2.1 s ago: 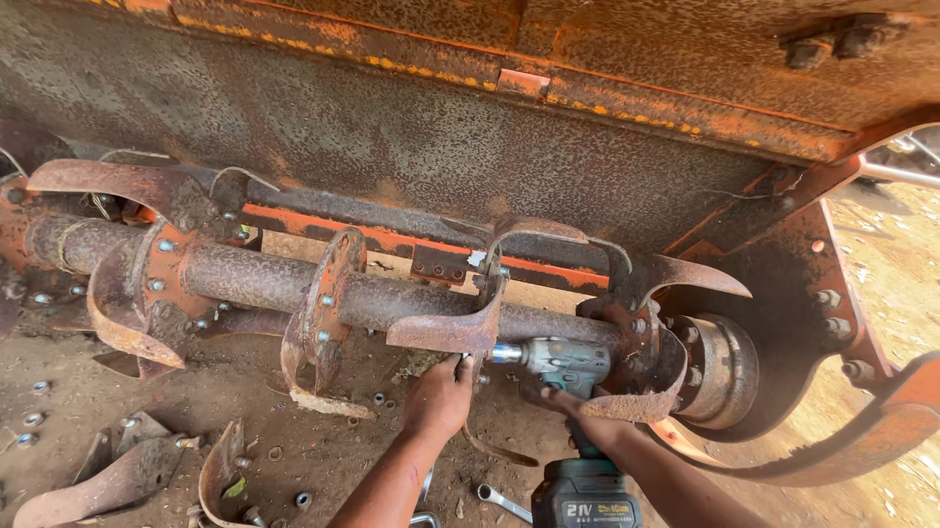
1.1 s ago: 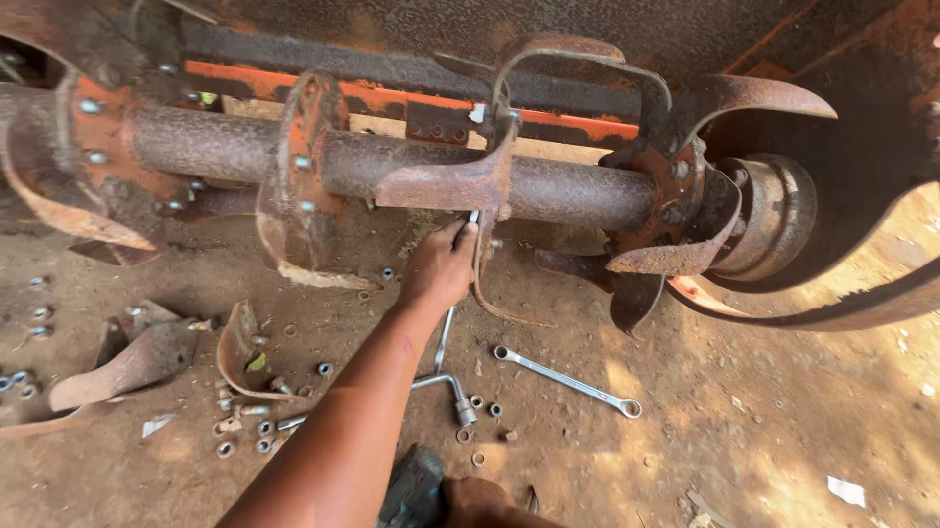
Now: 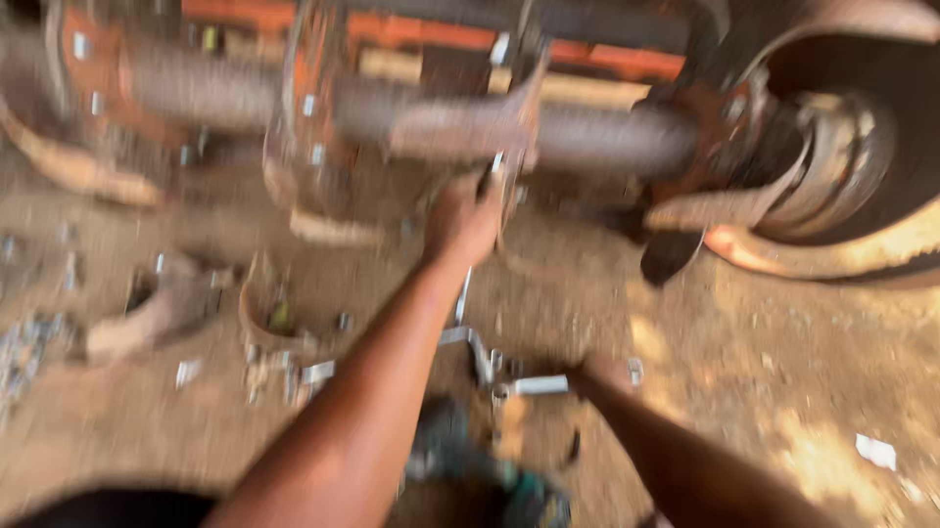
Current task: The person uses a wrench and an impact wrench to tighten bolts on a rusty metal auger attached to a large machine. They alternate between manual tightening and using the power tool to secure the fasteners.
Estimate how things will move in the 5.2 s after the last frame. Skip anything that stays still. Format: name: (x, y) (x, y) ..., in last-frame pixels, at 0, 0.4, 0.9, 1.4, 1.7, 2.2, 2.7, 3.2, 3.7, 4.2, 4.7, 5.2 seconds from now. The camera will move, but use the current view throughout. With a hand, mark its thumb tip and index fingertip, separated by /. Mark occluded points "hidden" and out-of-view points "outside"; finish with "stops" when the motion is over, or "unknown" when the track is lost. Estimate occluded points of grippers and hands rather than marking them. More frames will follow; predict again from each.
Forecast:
large offset ring spanner: (567, 381) (560, 368) (678, 318) (606, 311) (605, 266) (585, 296) (544, 323) (536, 317) (492, 348) (459, 397) (446, 356) hidden
slim silver spanner: (474, 246) (479, 232) (470, 268) (480, 270) (481, 266) (471, 271) (468, 291) (470, 286) (483, 298) (461, 311) (459, 300) (457, 298)
left hand: (500, 172)/(500, 179) (504, 167)/(504, 178) (501, 183)/(489, 197) (504, 189)/(501, 179) (500, 192)/(502, 184) (495, 196)/(499, 190) (498, 203)/(496, 217) (497, 190)/(482, 212) (499, 202)/(492, 231) (495, 212)/(484, 222) (495, 208)/(487, 225) (485, 213)/(480, 220)
right hand: (559, 368)/(580, 392) (544, 351)/(535, 307) (638, 265)/(631, 262) (580, 253)/(572, 262) (562, 218)/(566, 246) (551, 254)/(550, 272) (534, 316)/(553, 271) (527, 281)/(561, 221) (521, 289)/(522, 276) (462, 380)/(494, 328) (456, 363)/(473, 345) (494, 352)/(505, 335)

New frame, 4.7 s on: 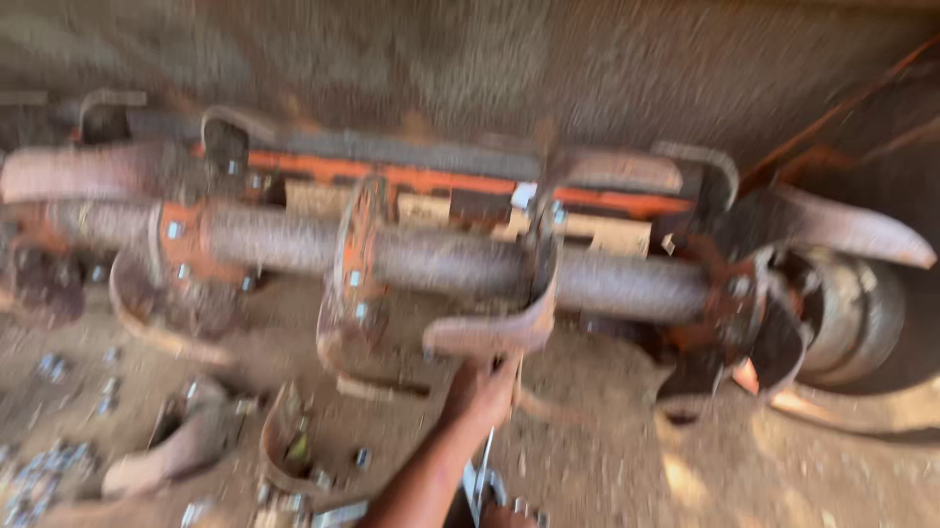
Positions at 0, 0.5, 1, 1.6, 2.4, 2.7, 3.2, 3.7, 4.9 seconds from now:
large offset ring spanner: (476, 496) hidden hidden (655, 470) (643, 422) (631, 398) (579, 422) (591, 415) (629, 397)
slim silver spanner: (489, 433) (486, 433) (495, 437) (497, 432) (499, 425) (489, 438) (490, 431) (491, 424) (502, 450)
left hand: (524, 342)/(516, 356) (514, 347)/(509, 351) (517, 353)/(514, 350) (530, 337)/(519, 336) (527, 332)/(520, 341) (520, 334)/(514, 340) (524, 329)/(502, 324) (515, 343)/(505, 332) (507, 302)/(518, 292)
right hand: (481, 500)/(499, 480) (522, 490)/(534, 470) (548, 504)/(551, 479) (656, 492)/(653, 482) (633, 446)/(637, 453) (611, 410)/(624, 426) (571, 466)/(585, 412) (593, 461)/(596, 421) (602, 412)/(607, 416)

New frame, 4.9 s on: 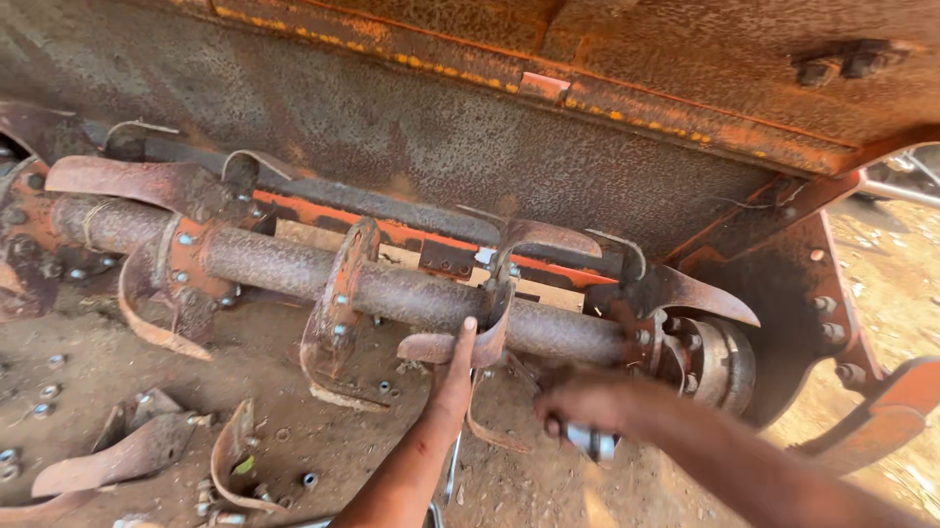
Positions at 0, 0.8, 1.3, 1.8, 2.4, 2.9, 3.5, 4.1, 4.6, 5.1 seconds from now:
large offset ring spanner: (558, 403) (546, 445) (572, 426) (560, 391) (514, 432) (515, 444) (524, 441) (538, 401) (536, 417) (542, 417)
slim silver spanner: (457, 443) (469, 394) stops
rusty bladed auger shaft: (411, 296) (411, 296) (427, 293) (410, 295) (411, 299) (431, 297) (427, 295) (415, 286) (416, 296) (414, 296)
left hand: (471, 324)/(476, 323) (469, 314)/(467, 325) (411, 306)/(435, 303) (402, 303)/(433, 300) (403, 292)/(420, 297) (492, 353)/(497, 288) (491, 332)/(510, 264) (488, 285)/(491, 230) (498, 302)/(482, 227) (504, 317)/(493, 232)
right hand: (537, 414)/(541, 419) (519, 469)/(525, 453) (564, 443)/(562, 432) (545, 383)/(551, 397) (500, 469)/(515, 438) (504, 400)/(523, 357) (510, 348)/(514, 327) (513, 332)/(511, 318) (515, 336)/(519, 324) (513, 335)/(511, 331)

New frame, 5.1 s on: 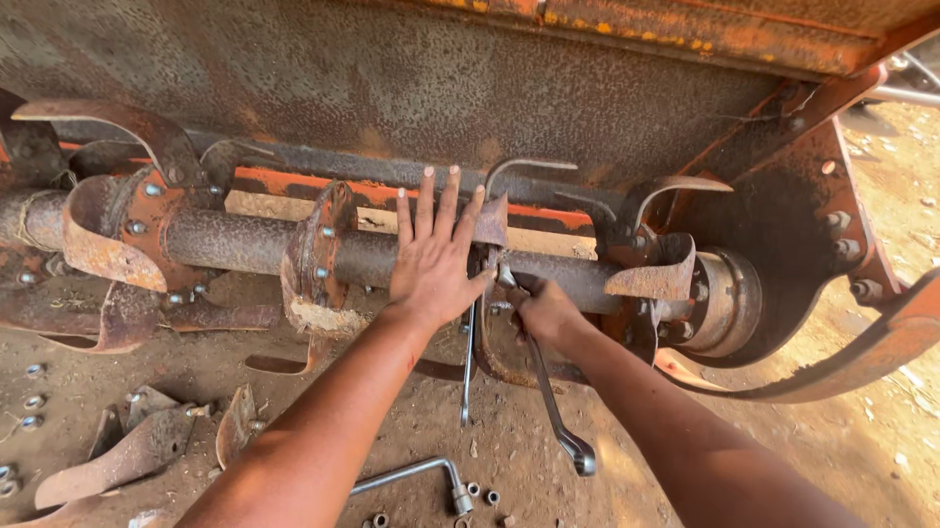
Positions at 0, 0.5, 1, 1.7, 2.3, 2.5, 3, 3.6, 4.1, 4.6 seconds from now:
large offset ring spanner: (540, 374) (514, 371) (551, 361) (586, 264) (556, 308) (549, 326) (516, 367) (526, 362) (519, 378) (543, 380)
left hand: (494, 276)/(475, 186) (490, 266)/(475, 180) (491, 268)/(475, 187) (487, 256)/(472, 189) (471, 243)/(469, 188) (475, 241)/(471, 188) (490, 241)/(480, 187) stops
right hand: (505, 294)/(503, 290) (500, 290)/(500, 280) (529, 296)/(527, 290) (517, 274)/(527, 283) (501, 280)/(508, 297) (501, 279)/(505, 296) (498, 294)/(506, 280) (507, 331)/(517, 297) (508, 326)/(527, 302) (537, 324)/(562, 292)

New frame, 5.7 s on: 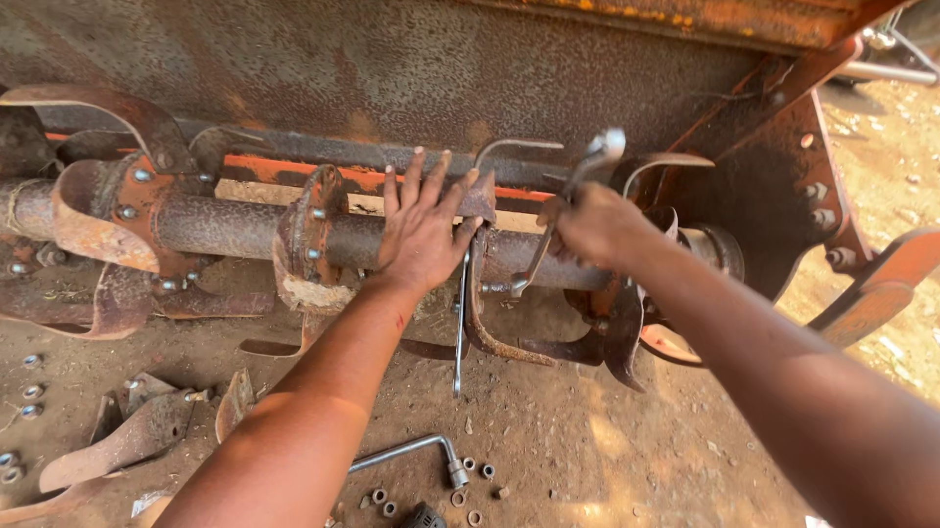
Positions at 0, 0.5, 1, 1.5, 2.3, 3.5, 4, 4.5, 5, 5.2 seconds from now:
large offset ring spanner: (561, 213) (518, 161) (530, 157) (536, 143) (537, 330) (525, 154) (527, 166) (537, 171) (532, 335) (532, 337)
rusty bladed auger shaft: (385, 243) (375, 233) (373, 226) (382, 230) (383, 241) (385, 239) (379, 240) (394, 251) (385, 258) (392, 259)
right hand: (544, 205)/(543, 232) (510, 137)/(524, 170) (531, 132)/(526, 159) (541, 72)/(544, 99) (507, 284)/(509, 261) (502, 190)/(503, 202) (505, 185)/(502, 208) (552, 83)/(550, 105) (518, 367)/(525, 348) (513, 328)/(519, 303)

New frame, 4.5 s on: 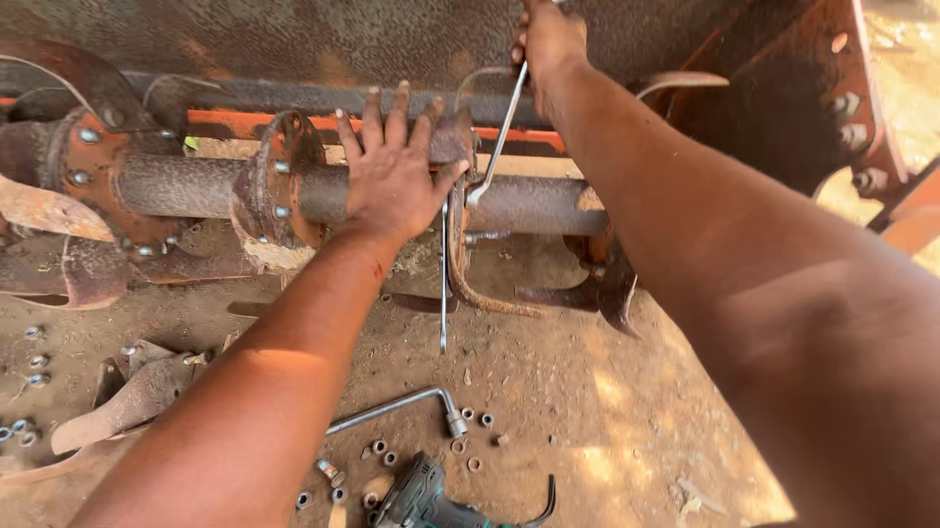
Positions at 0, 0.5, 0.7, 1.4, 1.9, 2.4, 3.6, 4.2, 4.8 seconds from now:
large offset ring spanner: (514, 100) (503, 278) (510, 282) (505, 263) (507, 133) (498, 72) (503, 94) (493, 295) (502, 280)
rusty bladed auger shaft: (355, 197) (347, 205) (356, 206) (351, 206) (348, 206) (336, 175) (328, 174) (328, 190) (331, 181)
right hand: outside/(525, 18) (488, 314)/(495, 292) (488, 274)/(495, 247) (490, 218)/(476, 199) (484, 143)/(484, 171) (468, 83)/(478, 121) (473, 107)/(479, 145) (464, 262)/(479, 258) (463, 252)/(479, 252)

